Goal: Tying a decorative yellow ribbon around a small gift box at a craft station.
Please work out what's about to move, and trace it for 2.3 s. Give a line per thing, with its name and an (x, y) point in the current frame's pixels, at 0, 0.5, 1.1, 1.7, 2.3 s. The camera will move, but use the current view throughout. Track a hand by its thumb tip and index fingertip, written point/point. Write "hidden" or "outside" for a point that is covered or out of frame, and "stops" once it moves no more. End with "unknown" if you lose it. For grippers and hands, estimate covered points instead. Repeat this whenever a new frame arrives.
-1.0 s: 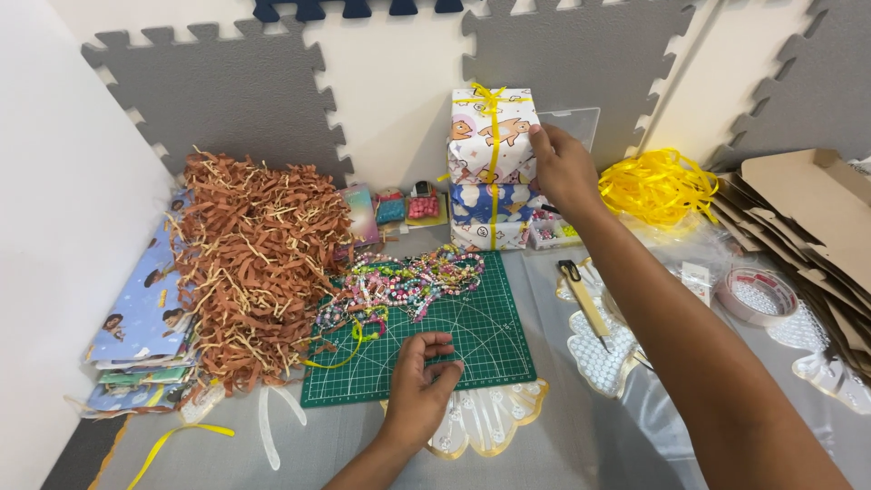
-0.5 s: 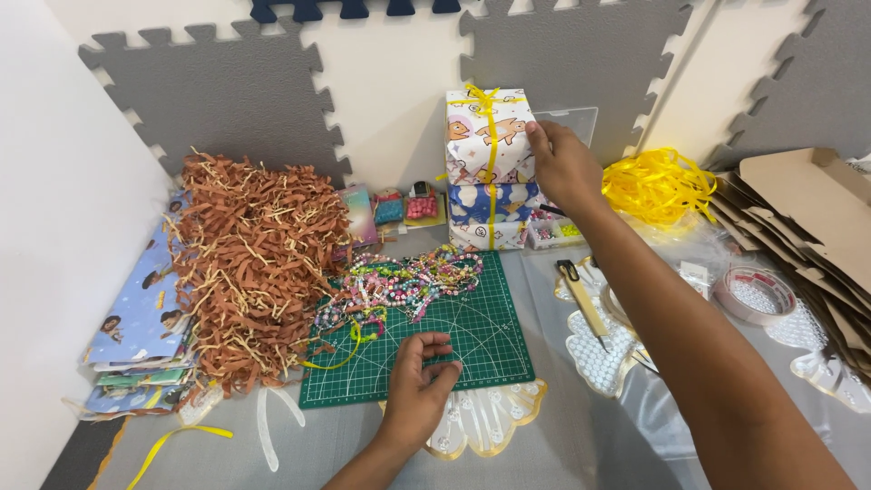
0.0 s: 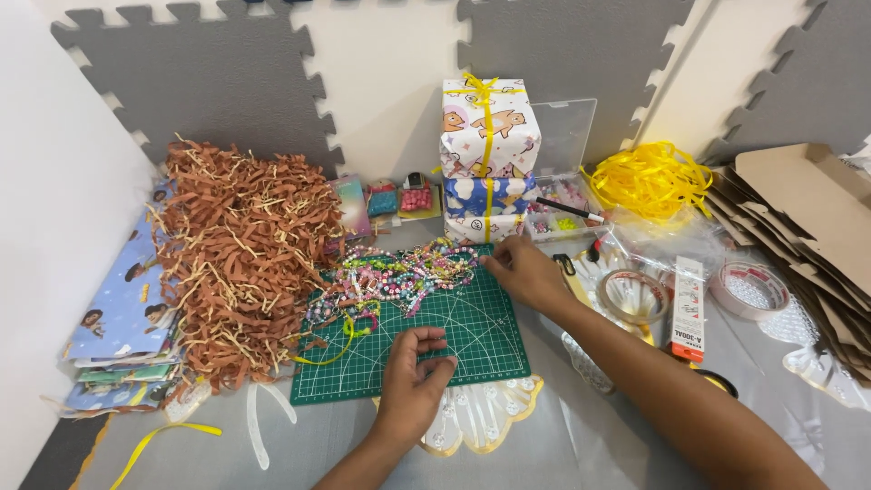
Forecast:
right hand: (482, 257)/(496, 260) (489, 245)/(510, 242) (498, 195)/(517, 143) (493, 203)/(512, 151) (495, 214)/(514, 164)

